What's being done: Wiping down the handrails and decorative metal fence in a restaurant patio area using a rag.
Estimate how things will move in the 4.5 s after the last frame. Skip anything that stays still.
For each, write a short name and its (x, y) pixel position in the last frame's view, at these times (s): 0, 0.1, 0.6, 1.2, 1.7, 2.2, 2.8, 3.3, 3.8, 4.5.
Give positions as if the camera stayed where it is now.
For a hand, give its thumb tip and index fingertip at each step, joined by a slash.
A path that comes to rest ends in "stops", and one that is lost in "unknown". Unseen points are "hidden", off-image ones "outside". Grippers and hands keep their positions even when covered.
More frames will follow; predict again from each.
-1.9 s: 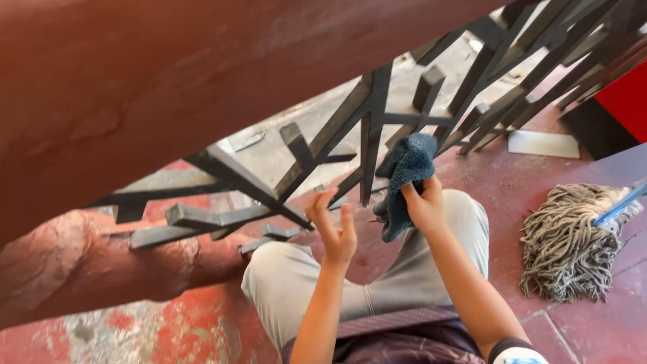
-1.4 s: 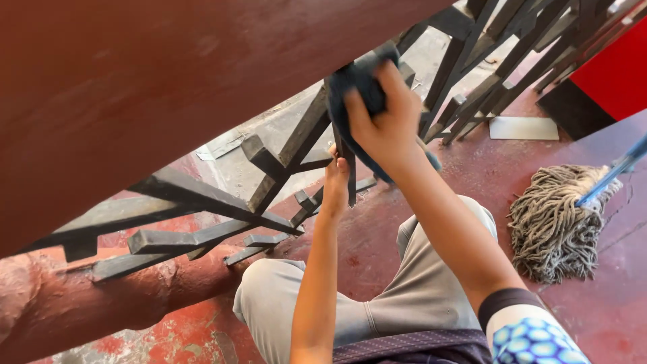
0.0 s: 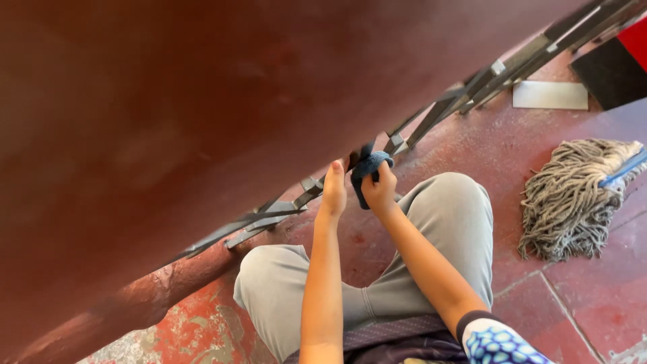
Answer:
dark blue rag: (368, 170) (363, 174) (368, 206) (373, 178) (355, 166) (336, 165) (353, 173) (355, 175) (349, 182) (347, 180)
left hand: (333, 160)/(348, 141) (334, 167)/(342, 165) (345, 176)/(347, 167) (330, 179)/(340, 172) (317, 171)/(338, 157) (320, 164)/(345, 155) (321, 164)/(345, 154) (322, 164)/(347, 156) (319, 168)/(343, 157) (321, 173)/(345, 160)
right hand: (368, 168)/(369, 161) (364, 163)/(368, 162) (367, 169)/(371, 163) (378, 161)/(382, 158) (349, 181)/(354, 171) (342, 183)/(333, 161) (363, 164)/(364, 153) (352, 184)/(355, 164) (345, 183)/(347, 172) (345, 174)/(350, 174)

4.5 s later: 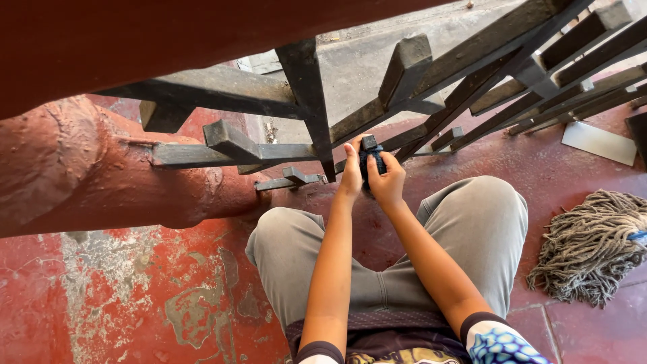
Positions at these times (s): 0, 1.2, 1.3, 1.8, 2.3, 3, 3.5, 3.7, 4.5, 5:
dark blue rag: (370, 162) (374, 166) (374, 168) (373, 163) (380, 162) (393, 172) (360, 195) (333, 187) (342, 154) (340, 169)
left hand: (345, 147)/(370, 140) (347, 145)/(374, 135) (348, 142)/(374, 134) (345, 140)/(372, 130) (348, 138)/(372, 128) (359, 142)/(372, 132) (354, 132)/(358, 121) (351, 140)/(351, 124) (332, 162)/(310, 148) (322, 161)/(310, 146)
right hand: (371, 156)/(375, 156) (375, 158)/(378, 159) (378, 161)/(381, 161) (382, 155)/(384, 149) (394, 150)/(392, 153) (420, 142)/(417, 143) (349, 171)/(349, 159) (347, 167)/(344, 156) (348, 147)/(357, 139) (340, 149)/(340, 152)

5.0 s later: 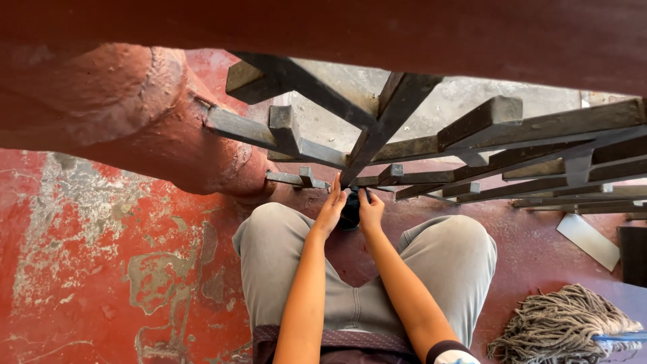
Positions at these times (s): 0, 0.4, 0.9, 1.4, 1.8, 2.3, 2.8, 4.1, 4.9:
dark blue rag: (350, 206) (368, 206) (346, 210) (347, 209) (351, 202) (350, 206) (352, 207) (346, 212) (354, 213)
left hand: (344, 192)/(338, 174) (347, 211)/(333, 179) (337, 191)/(331, 175) (326, 183)/(348, 174) (329, 188)/(350, 176) (329, 185)/(352, 174) (332, 186)/(354, 176) (331, 184)/(350, 173) (321, 183)/(340, 172)
right hand: (359, 189)/(357, 191) (403, 194)/(399, 191) (343, 206)/(345, 204) (349, 196)/(352, 194) (359, 188)/(358, 189) (356, 185)/(356, 190) (358, 193)/(358, 196) (351, 196)/(347, 199) (378, 199)/(378, 199)

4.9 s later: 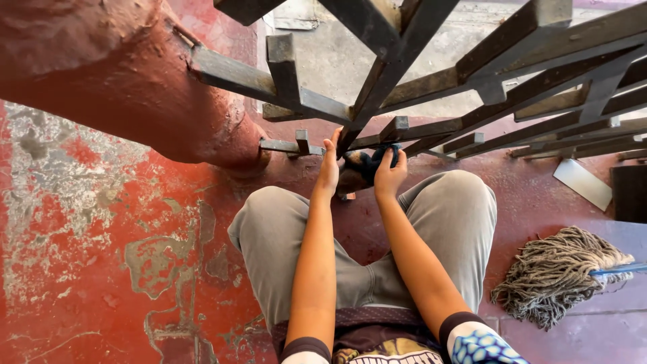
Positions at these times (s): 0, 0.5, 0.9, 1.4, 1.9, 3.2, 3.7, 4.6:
dark blue rag: (364, 168) (356, 200) (358, 190) (356, 190) (352, 180) (357, 164) (314, 137) (330, 151)
left hand: (325, 139)/(343, 126) (355, 147)/(367, 140) (357, 143)/(368, 137) (354, 142)/(367, 136) (350, 140)/(363, 132) (338, 140)/(357, 133) (340, 151)/(344, 145) (356, 167)/(352, 154)
right hand: (388, 149)/(388, 149) (356, 177)/(352, 181) (366, 166)/(361, 165) (363, 163)/(355, 165) (362, 157)/(355, 158) (378, 138)/(372, 144) (310, 120)/(319, 130) (326, 141)/(335, 152)

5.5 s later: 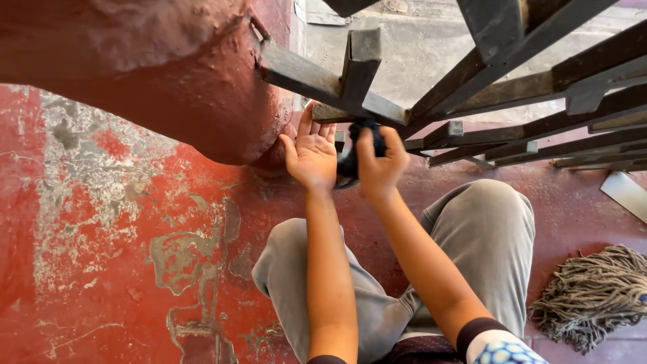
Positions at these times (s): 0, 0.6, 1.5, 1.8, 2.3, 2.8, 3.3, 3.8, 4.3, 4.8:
dark blue rag: (358, 147) (364, 142) (363, 146) (370, 149) (414, 141) (372, 156) (372, 169) (367, 180) (420, 168) (381, 181)
left hand: (280, 133)/(311, 103) (280, 139)/(315, 103) (323, 134)/(342, 109) (311, 124)/(323, 105) (296, 101)/(307, 98) (323, 122)/(349, 121) (324, 139)/(337, 158) (325, 130)/(365, 139) (302, 140)/(341, 130) (291, 141)/(328, 123)
right hand: (358, 131)/(362, 136) (365, 131)/(370, 132) (372, 126)/(375, 122) (392, 124)/(392, 125) (426, 137)/(426, 128) (373, 133)/(363, 141) (386, 147)/(372, 158) (386, 159)/(374, 170) (420, 154)/(408, 164) (405, 156)/(395, 163)

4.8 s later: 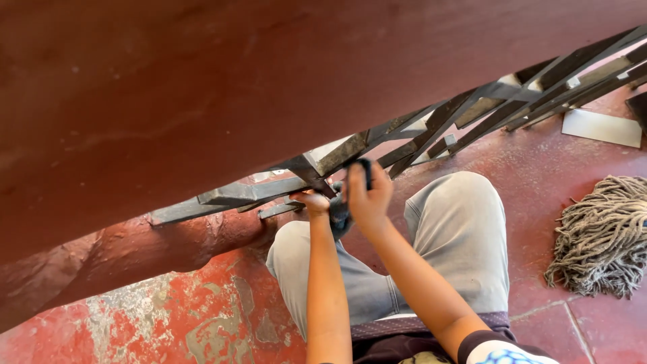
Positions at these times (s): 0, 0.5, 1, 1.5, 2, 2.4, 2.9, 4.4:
dark blue rag: (348, 197) (352, 204) (351, 192) (373, 190) (362, 187) (392, 179) (409, 174) (441, 167)
left hand: (288, 199)/(311, 167) (286, 200)/(313, 165) (284, 207)/(316, 173) (280, 208)/(315, 183) (275, 200)/(307, 176) (277, 201)/(309, 177) (284, 199)/(314, 175) (290, 197)/(318, 174)
right hand: (354, 166)/(350, 176) (312, 204)/(321, 206) (344, 184)/(349, 189) (382, 159)/(378, 167) (362, 165)/(363, 174) (395, 147)/(388, 157) (422, 138)/(416, 151) (457, 130)/(447, 143)

